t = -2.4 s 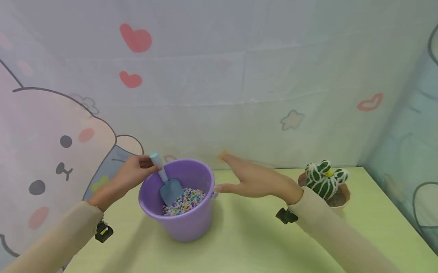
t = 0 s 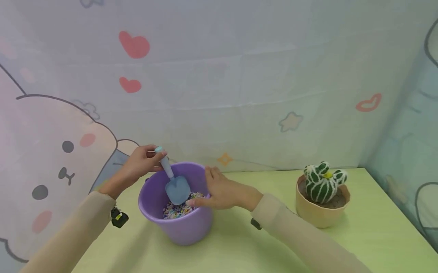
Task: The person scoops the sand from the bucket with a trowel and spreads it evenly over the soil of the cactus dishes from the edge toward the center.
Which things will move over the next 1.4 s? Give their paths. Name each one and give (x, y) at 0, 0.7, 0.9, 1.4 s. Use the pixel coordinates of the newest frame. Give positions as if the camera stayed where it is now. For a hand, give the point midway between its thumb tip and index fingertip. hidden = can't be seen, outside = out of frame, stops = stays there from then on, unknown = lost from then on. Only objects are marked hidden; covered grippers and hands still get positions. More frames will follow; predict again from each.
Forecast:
left hand: (169, 152) (178, 153) (180, 155) (184, 157)

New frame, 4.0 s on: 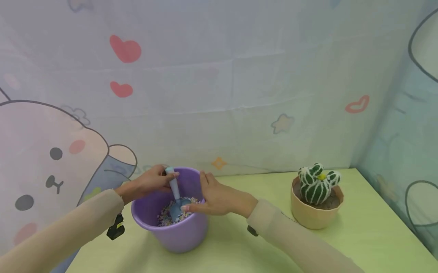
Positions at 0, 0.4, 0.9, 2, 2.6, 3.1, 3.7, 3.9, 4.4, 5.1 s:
light blue plastic trowel: (177, 198) (180, 200) (182, 202) (177, 203) (174, 202) (171, 196) (166, 193) (164, 190) (160, 185) (158, 184)
left hand: (179, 176) (181, 179) (185, 181) (179, 178) (172, 176) (166, 172) (159, 168) (156, 168) (148, 163) (143, 162)

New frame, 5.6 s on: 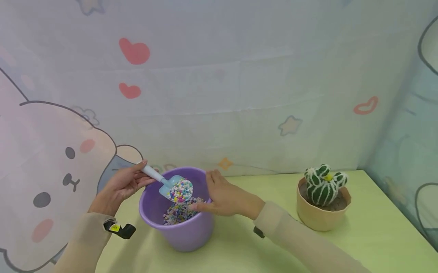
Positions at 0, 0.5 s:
right hand: (199, 184) (208, 181)

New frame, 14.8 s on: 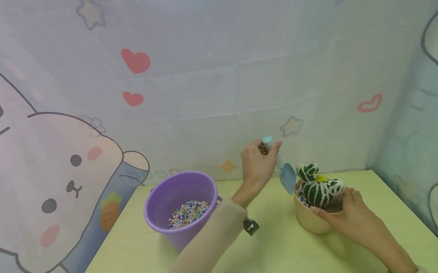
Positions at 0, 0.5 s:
light blue plastic trowel: (282, 168) (269, 158)
left hand: (273, 145) (261, 133)
right hand: (322, 194) (331, 174)

